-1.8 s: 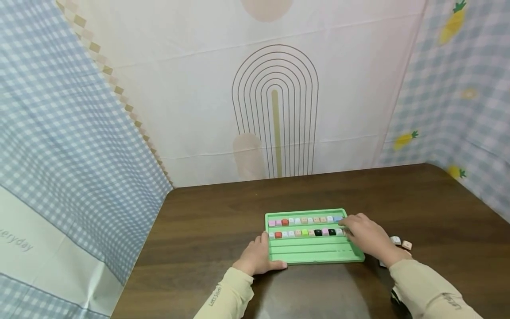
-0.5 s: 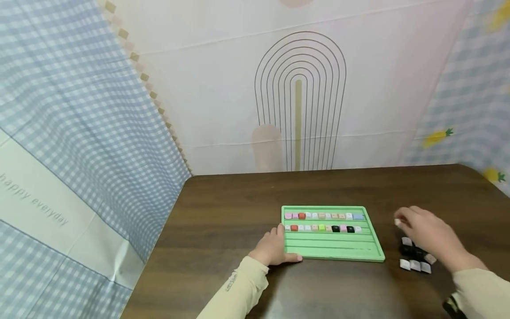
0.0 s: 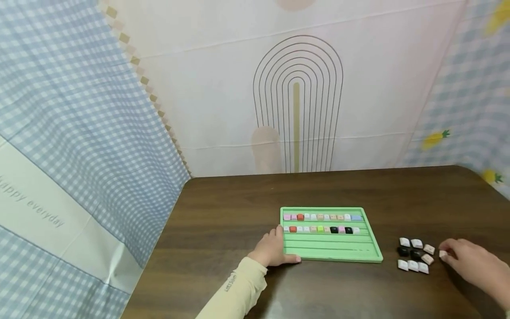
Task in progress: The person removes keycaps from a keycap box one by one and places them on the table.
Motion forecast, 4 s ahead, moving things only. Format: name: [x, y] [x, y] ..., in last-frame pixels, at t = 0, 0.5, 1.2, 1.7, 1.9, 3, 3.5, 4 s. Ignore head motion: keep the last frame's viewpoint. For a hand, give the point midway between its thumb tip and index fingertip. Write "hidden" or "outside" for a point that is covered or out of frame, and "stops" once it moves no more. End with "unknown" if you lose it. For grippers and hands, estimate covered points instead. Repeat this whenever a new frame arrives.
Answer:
white keycap: [356, 230] [356, 230] [356, 230] [356, 230] [354, 231] [432, 233] [440, 247] [441, 250]
right hand: [440, 254] [432, 251] [368, 233] [354, 232] [354, 232] [429, 233] [438, 246] [429, 231]

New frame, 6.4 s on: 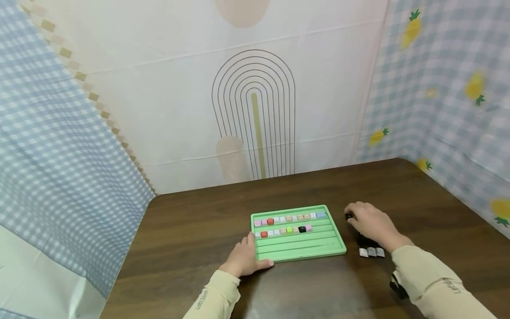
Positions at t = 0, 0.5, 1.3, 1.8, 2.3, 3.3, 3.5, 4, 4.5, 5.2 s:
black keycap: [349, 216] [398, 227] [401, 235] [400, 240] stops
pink keycap: [308, 228] [308, 228] [308, 228] [308, 228] [308, 228] [313, 221] [329, 214] [380, 220] [380, 226] [380, 227]
right hand: [348, 218] [398, 230] [400, 230] [341, 219] [308, 227] [312, 222] [328, 215] [376, 220] [379, 226] [335, 217]

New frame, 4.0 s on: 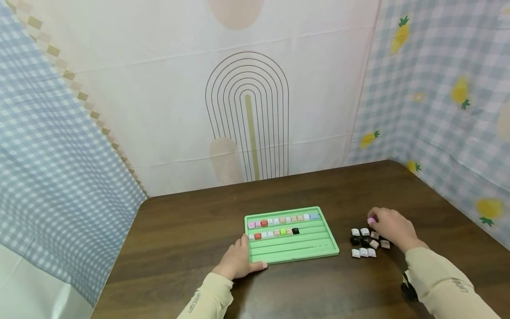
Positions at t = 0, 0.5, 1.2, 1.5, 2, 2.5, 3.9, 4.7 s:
black keycap: [296, 231] [296, 231] [296, 231] [296, 231] [296, 230] [296, 230] [379, 226] hidden
right hand: [368, 220] [370, 226] [328, 218] [304, 227] [297, 231] [298, 229] [382, 224] [345, 213]

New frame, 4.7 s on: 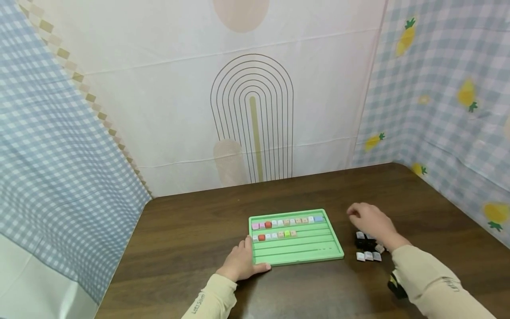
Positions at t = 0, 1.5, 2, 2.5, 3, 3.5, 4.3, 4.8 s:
beige keycap: [293, 233] [294, 231] [329, 212] [361, 226] stops
right hand: [349, 216] [294, 230] [329, 212] [360, 225] [353, 221] [320, 220] [287, 233] [287, 234]

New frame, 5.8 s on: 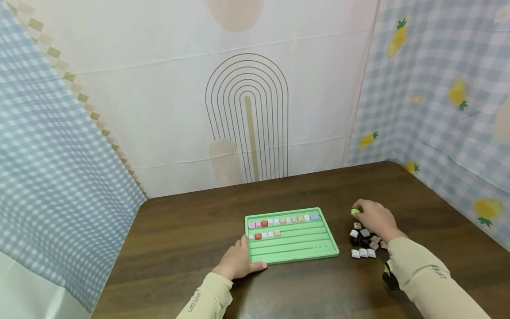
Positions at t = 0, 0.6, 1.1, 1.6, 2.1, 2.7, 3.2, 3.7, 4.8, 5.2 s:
lime green keycap: [355, 212] [364, 222] stops
beige keycap: [277, 234] [277, 234] [277, 234] [277, 234] [276, 233] [277, 233] [314, 214] [346, 225] stops
right hand: [353, 213] [364, 222] [339, 209] [286, 228] [277, 233] [277, 231] [313, 214] [345, 224] [298, 227] [273, 233]

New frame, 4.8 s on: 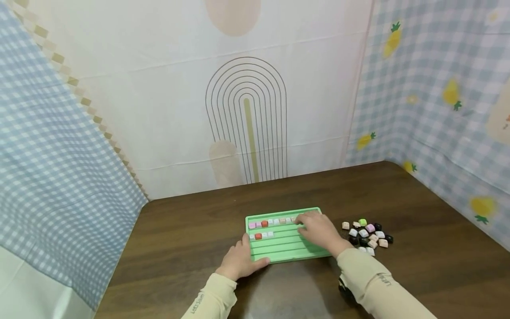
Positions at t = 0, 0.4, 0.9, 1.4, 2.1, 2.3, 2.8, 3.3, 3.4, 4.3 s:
white keycap: [270, 234] [270, 234] [270, 235] [276, 229] [334, 226] [340, 232] [341, 233] stops
right hand: [297, 226] [273, 232] [272, 233] [277, 229] [335, 226] [342, 231] [339, 228] [300, 223] [288, 226] [266, 233]

